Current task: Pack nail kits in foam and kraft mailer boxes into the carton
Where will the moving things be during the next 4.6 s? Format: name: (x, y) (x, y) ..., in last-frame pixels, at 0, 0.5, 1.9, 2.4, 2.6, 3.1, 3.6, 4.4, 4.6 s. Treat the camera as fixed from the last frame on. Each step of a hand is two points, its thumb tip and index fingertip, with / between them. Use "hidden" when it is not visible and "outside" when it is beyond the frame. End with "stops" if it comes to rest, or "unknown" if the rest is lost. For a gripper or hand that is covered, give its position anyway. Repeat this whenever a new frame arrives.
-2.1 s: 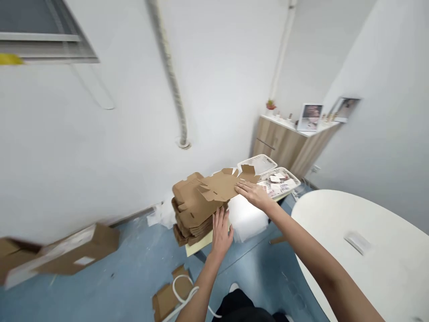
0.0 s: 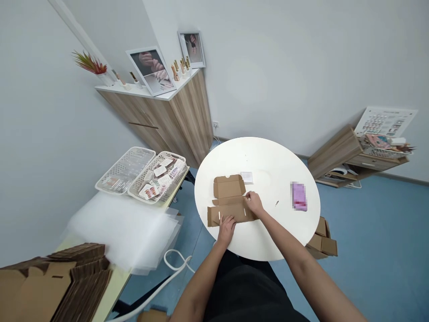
left hand: (234, 223)/(238, 222) (234, 222)/(236, 223) (237, 218)/(233, 200) stops
right hand: (245, 198)/(245, 197) (242, 193)/(241, 192) (250, 214)/(248, 206) (243, 219)/(243, 207) (254, 211)/(256, 203) (258, 202)/(254, 208) unknown

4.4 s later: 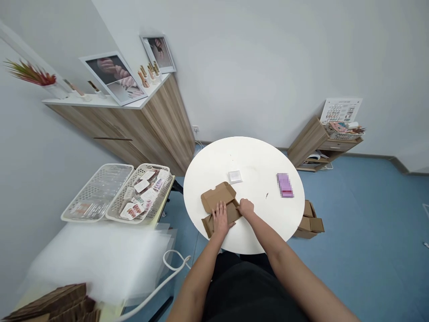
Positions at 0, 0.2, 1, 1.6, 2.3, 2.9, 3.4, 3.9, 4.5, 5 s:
kraft mailer box: (221, 207) (222, 206) (225, 203) (224, 205) (225, 205) (223, 204) (225, 204) (225, 204) (221, 203) (213, 195)
left hand: (234, 221)/(225, 201) (234, 221)/(226, 201) (226, 223)/(224, 202) (217, 223)/(217, 216) (218, 217)/(212, 203) (203, 213)/(198, 207) (211, 213)/(212, 213) (214, 212)/(212, 214) (218, 216)/(214, 205) (220, 212)/(211, 198)
right hand: (238, 208)/(239, 205) (240, 208)/(239, 207) (229, 226)/(228, 201) stops

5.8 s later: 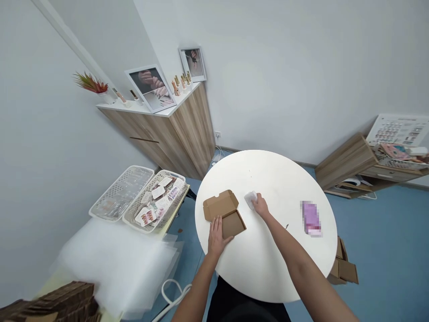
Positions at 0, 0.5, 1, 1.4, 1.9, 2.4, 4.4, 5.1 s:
kraft mailer box: (225, 215) (250, 219) (261, 219) (263, 216) (264, 218) (264, 220) (265, 238) (264, 234)
foam-wrapped nail kit: (251, 199) (264, 219) (259, 233) (260, 231) (262, 230) (262, 230) hidden hidden
left hand: (231, 234)/(221, 216) (253, 242)/(247, 218) (261, 245)/(258, 219) (262, 240)/(261, 216) (247, 211)/(243, 203) unknown
right hand: (254, 200)/(255, 196) (267, 225)/(268, 217) (263, 236)/(265, 227) (265, 231)/(263, 227) (292, 209)/(288, 213) (279, 209)/(279, 204) (284, 242)/(277, 235) (274, 229)/(275, 234)

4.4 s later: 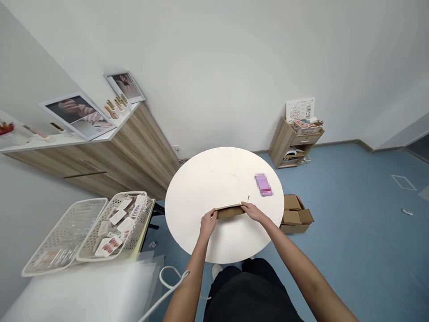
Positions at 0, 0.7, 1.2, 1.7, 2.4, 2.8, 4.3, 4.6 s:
kraft mailer box: (229, 211) (228, 209) (228, 210) (228, 211) (241, 211) (291, 209) (300, 206) (299, 208)
left hand: (216, 212)/(217, 209) (215, 206)/(216, 210) (214, 209)/(215, 205) (214, 219)/(215, 206) (227, 211)/(225, 206) (280, 208)/(273, 201) (298, 207)/(302, 200) (295, 211)/(296, 198)
right hand: (242, 207)/(238, 205) (234, 201)/(237, 205) (235, 204)/(236, 207) (240, 213)/(237, 201) (258, 218)/(252, 209) (311, 223)/(307, 213) (302, 204)/(300, 204) (303, 199)/(299, 199)

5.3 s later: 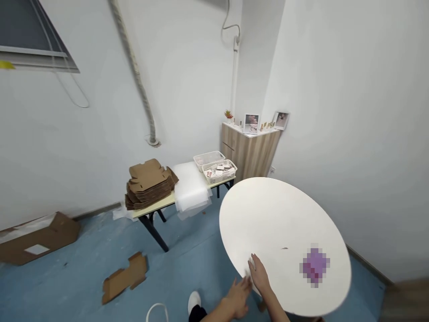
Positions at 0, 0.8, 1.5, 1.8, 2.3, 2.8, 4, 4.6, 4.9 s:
clear plastic hinged case: hidden hidden hidden (205, 159) (213, 164) (231, 185) (238, 204) (229, 198) (225, 189)
left hand: (251, 311)/(256, 285) (190, 196)/(192, 193) (201, 169)/(201, 165) (201, 168)/(201, 165) (209, 162)/(213, 164) (230, 182)/(234, 185) (235, 198)/(234, 199) (224, 195)/(222, 195) (221, 187)/(221, 189)
right hand: (249, 262)/(250, 256) (222, 185)/(222, 185) (206, 162)/(207, 161) (206, 160)/(206, 160) (214, 163)/(218, 165) (228, 184)/(234, 183) (247, 205)/(247, 207) (238, 198)/(238, 201) (231, 185)/(231, 189)

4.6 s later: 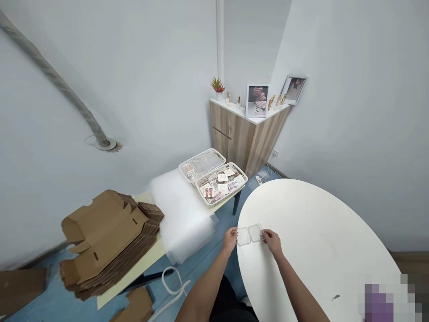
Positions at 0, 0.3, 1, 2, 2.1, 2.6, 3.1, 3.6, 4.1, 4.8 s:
clear plastic hinged case: (249, 234) (242, 225) (204, 198) (203, 193) (202, 188) (223, 196) (258, 221) (286, 248) (298, 258) (304, 242)
card of red press-on nails: (208, 191) (208, 191) hidden (214, 185) (212, 188) (229, 202) (259, 222) (286, 248) (298, 258) (304, 242)
left hand: (241, 232)/(239, 229) (237, 224)/(237, 224) (201, 194)/(200, 196) (197, 190)/(195, 194) (202, 190)/(200, 193) (220, 198)/(217, 201) (251, 218)/(252, 216) (288, 249)/(279, 234) (299, 259)/(295, 248) (289, 262)/(292, 251)
right hand: (262, 232)/(261, 233) (251, 218)/(250, 219) (221, 189)/(220, 189) (213, 190)/(218, 180) (213, 194)/(217, 183) (235, 199)/(233, 194) (270, 214)/(263, 218) (295, 252)/(295, 251) (303, 272)/(304, 259) (301, 260)/(301, 245)

